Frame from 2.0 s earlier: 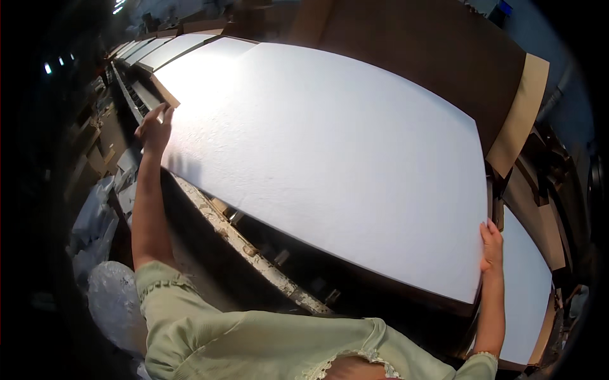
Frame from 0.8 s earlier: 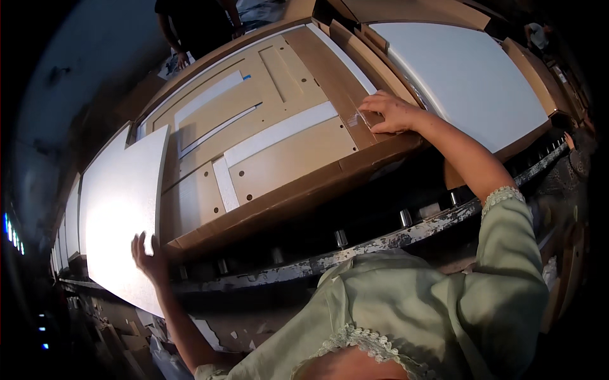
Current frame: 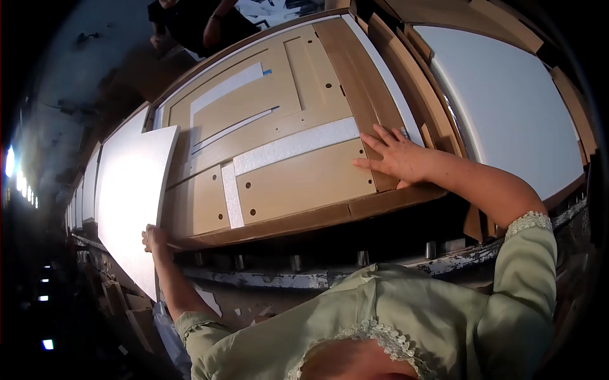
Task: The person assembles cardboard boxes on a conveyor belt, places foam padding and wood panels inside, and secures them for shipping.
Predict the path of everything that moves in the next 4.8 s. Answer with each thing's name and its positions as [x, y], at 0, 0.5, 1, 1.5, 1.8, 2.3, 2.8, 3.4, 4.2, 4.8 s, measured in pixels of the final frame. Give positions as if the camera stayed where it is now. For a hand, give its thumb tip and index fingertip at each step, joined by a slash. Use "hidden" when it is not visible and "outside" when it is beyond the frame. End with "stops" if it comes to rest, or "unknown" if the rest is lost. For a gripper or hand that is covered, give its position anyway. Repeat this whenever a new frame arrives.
large white foam sheet: [135, 204] [135, 202] [135, 202] [135, 202] [135, 202] [135, 202] [135, 202] [113, 250] [107, 233] [105, 216]
long narrow cardboard box: [357, 95] [345, 98] [296, 83] [276, 76] [279, 77] [327, 98] [298, 97] [262, 110] stops
left hand: [162, 232]/[153, 228] [326, 158]/[303, 127] [287, 163]/[274, 133] [272, 167]/[260, 139] [272, 169]/[260, 141] [271, 170]/[260, 145] [266, 161]/[253, 137] [144, 253]/[130, 245] [122, 240]/[115, 227] [173, 201]/[167, 185]
right hand: [402, 188]/[356, 162] [396, 167]/[375, 147] [340, 38]/[329, 32] [321, 26]/[294, 13] [313, 28]/[296, 20] [340, 144]/[340, 129] [339, 157]/[335, 136] [247, 176]/[238, 154] [238, 182]/[232, 158] [200, 199]/[201, 171]

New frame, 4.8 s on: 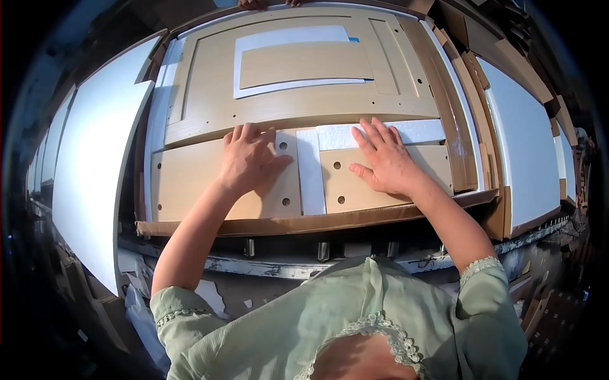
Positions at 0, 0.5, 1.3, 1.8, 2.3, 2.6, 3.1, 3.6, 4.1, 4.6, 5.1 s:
large white foam sheet: [97, 180] [97, 180] [97, 180] [97, 165] [97, 184] [96, 180] [107, 171] [304, 132] [349, 99] [320, 98] [302, 88]
long narrow cardboard box: [442, 100] [442, 100] [442, 100] [441, 97] [435, 96] [437, 94] [441, 100] [486, 127] stops
left hand: [286, 161]/[273, 132] [281, 164]/[270, 130] [262, 159]/[249, 127] [133, 188]/[111, 169] [116, 206]/[111, 201] [113, 241]/[103, 227] [127, 255]/[113, 249] [427, 236]/[432, 229] [364, 214]/[359, 200] [360, 216]/[353, 210] [346, 215]/[335, 210]
right hand: [354, 166]/[358, 128] [350, 174]/[356, 133] [403, 43]/[405, 15] [436, 126]/[437, 110] [438, 124]/[435, 108] [437, 123]/[436, 107] [436, 124]/[437, 108] [357, 112]/[350, 113] [462, 94]/[455, 93] [447, 92]/[443, 87] [432, 81]/[430, 79]

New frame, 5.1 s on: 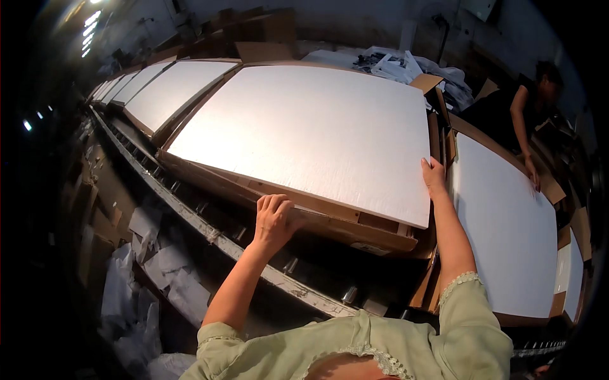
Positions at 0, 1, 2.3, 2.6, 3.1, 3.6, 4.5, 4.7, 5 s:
large white foam sheet: [314, 133] [314, 142] [265, 130] stops
large white foam sheet: [509, 228] [509, 228] [509, 228] [509, 228] [509, 228] [509, 228] [509, 228] [509, 228] [402, 106]
left hand: [301, 220]/[292, 207] [290, 176]/[286, 159] [440, 267]/[439, 248] [466, 275]/[464, 261] [464, 250]/[459, 226] [464, 262]/[465, 233] [448, 255]/[450, 224] [442, 251]/[445, 221] [364, 170]/[351, 137]
right hand: [422, 157]/[425, 157] [370, 177]/[387, 167] [534, 307]/[543, 296] [533, 303]/[537, 297] [494, 275]/[500, 256] [490, 292]/[500, 269] [490, 253]/[493, 248] [486, 265]/[489, 253] [481, 265]/[484, 253]

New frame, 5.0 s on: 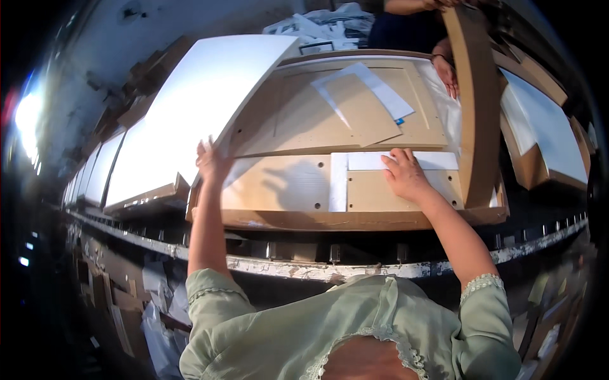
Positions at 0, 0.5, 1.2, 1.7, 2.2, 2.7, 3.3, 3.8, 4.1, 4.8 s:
large white foam sheet: [214, 100] [206, 91] [203, 78] [207, 99] [208, 147] [293, 138] [391, 99] [430, 87] [406, 93] [298, 115]
left hand: [231, 155]/[207, 139] [183, 167]/[171, 171] [175, 148]/[179, 148] [170, 181]/[175, 182] [248, 227]/[241, 226] [435, 238]/[417, 216] [370, 205]/[349, 191] [360, 204]/[342, 192] [349, 205]/[331, 191] [333, 228]/[316, 215]
right hand: [387, 173]/[384, 158] [371, 154]/[375, 145] [363, 164]/[352, 155] [374, 167]/[367, 151] [375, 187]/[366, 168] [454, 156]/[440, 146] unknown

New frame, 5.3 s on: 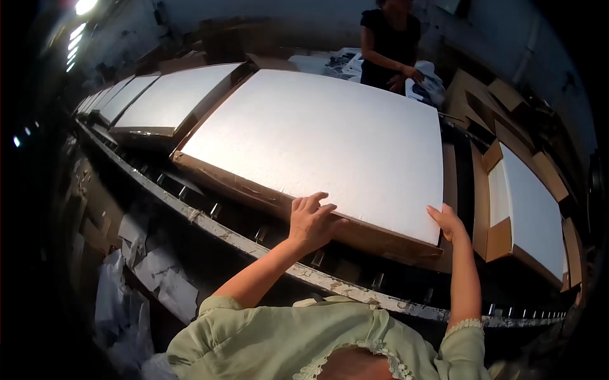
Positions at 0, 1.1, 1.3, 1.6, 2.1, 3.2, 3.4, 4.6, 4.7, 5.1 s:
large white foam sheet: [328, 142] hidden hidden hidden hidden hidden hidden [515, 194] stops
large white foam sheet: hidden [521, 209] [521, 209] [521, 209] [537, 199] [548, 197] [548, 201] [538, 234] stops
long narrow cardboard box: hidden hidden hidden hidden hidden [549, 230] [549, 230] [538, 228] [543, 228] [562, 226]
left hand: [338, 221]/[329, 206] [419, 241]/[419, 229] [495, 282]/[501, 275] [526, 276]/[529, 267] [547, 271]/[550, 266] [549, 264]/[555, 253] [549, 260]/[558, 245] [532, 261]/[533, 252] [532, 260]/[532, 251] [528, 260]/[528, 248]
right hand: [423, 205]/[426, 205] [476, 313]/[478, 310] [490, 347]/[492, 344] [509, 361]/[509, 359] [554, 313]/[557, 309] [560, 246]/[557, 233] [561, 241]/[557, 231] [534, 272]/[534, 258] [541, 267]/[541, 258] [566, 237]/[566, 230]

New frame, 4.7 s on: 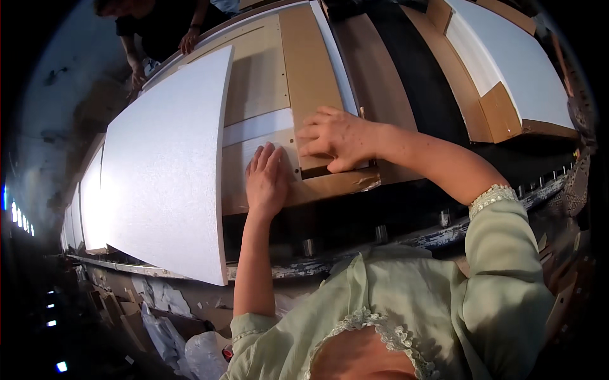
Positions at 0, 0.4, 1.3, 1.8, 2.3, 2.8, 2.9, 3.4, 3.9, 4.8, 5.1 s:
large white foam sheet: [164, 166] [164, 166] [164, 166] [164, 166] [164, 166] [164, 166] [164, 166] [164, 166] [111, 228] [79, 224] [78, 217]
long narrow cardboard box: [309, 81] [255, 78] [257, 62] [241, 77] [205, 115] [177, 139] [177, 141] [176, 159] [165, 180] [130, 161] [130, 161]
left hand: [284, 165]/[279, 147] [274, 169]/[269, 147] [256, 85]/[243, 77] [215, 105]/[213, 105] [210, 119]/[211, 115] [222, 121]/[217, 105] [220, 119]/[215, 102] [215, 129]/[209, 110] [168, 268]/[152, 231] [97, 257]/[90, 255] [91, 262]/[87, 263]
right hand: [332, 164]/[303, 152] [269, 86]/[255, 71] [258, 45]/[251, 34] [237, 50]/[235, 39] [166, 132]/[172, 111] [150, 132]/[160, 113] [151, 129]/[162, 114] [150, 148]/[168, 138] [227, 197]/[224, 189] [163, 214]/[159, 191] [158, 213]/[154, 194]

